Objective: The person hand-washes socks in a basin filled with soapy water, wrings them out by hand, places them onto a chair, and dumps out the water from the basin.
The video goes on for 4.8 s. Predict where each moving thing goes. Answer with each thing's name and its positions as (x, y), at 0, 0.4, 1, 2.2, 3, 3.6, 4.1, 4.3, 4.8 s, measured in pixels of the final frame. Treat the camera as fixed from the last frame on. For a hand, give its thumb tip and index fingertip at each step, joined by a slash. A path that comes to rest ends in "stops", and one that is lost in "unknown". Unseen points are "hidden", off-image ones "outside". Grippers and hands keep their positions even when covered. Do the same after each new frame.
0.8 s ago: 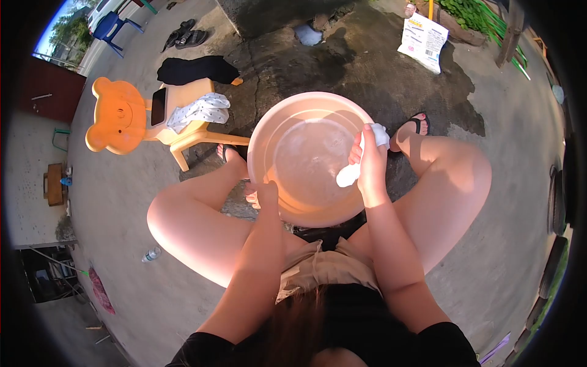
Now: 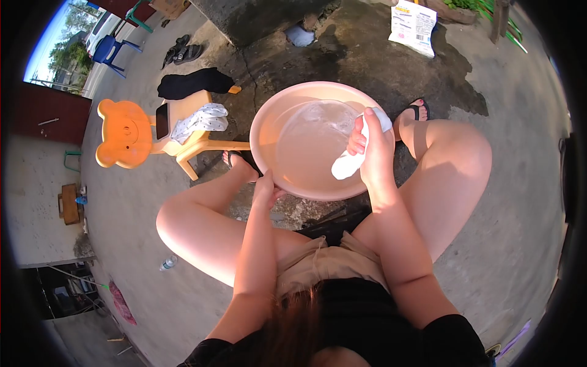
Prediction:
peach plastic basin: (321, 142) (323, 130) (320, 121) (323, 104) (328, 71) (315, 61) (329, 106) (329, 117) (327, 134)
white sock with ears: (360, 145) (404, 141) (401, 137) hidden (418, 127) (424, 121) (415, 133) (406, 140) (372, 150)
left hand: (270, 167)/(282, 172) (267, 132)/(279, 146) (260, 115)/(271, 118) (260, 90)/(273, 96) (288, 26)/(303, 29) (269, 18)/(279, 14) (282, 84)/(294, 87) (290, 134)/(302, 140) (313, 185)/(315, 190)
right hand: (371, 110)/(363, 128) (445, 115)/(428, 134) (436, 112)/(420, 132) unknown

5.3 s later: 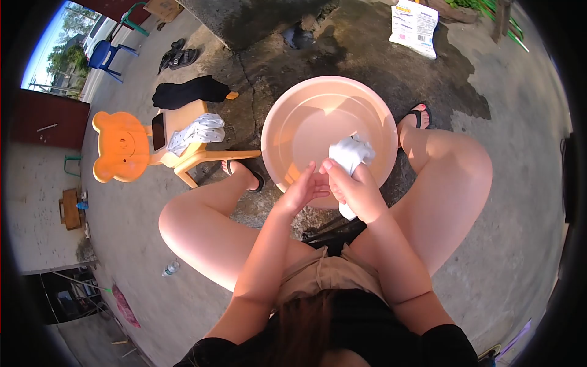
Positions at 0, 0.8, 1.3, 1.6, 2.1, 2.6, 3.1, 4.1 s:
white sock with ears: (349, 165) (304, 166) (350, 194) (353, 193) (342, 184) (237, 108) (189, 114) (205, 115)
left hand: (310, 159)/(335, 178) (308, 176)/(315, 179) (350, 203)/(347, 206) (359, 203)/(351, 201) (350, 201)/(351, 201) (223, 101)/(226, 96) (173, 114)/(175, 115) (177, 90)/(185, 104)
right hand: (329, 159)/(326, 170) (322, 178)/(316, 140) (378, 143)/(374, 175) (387, 142)/(382, 173) (350, 150)/(339, 158) (314, 171)/(317, 140) (297, 175)/(294, 153) (288, 186)/(282, 167)

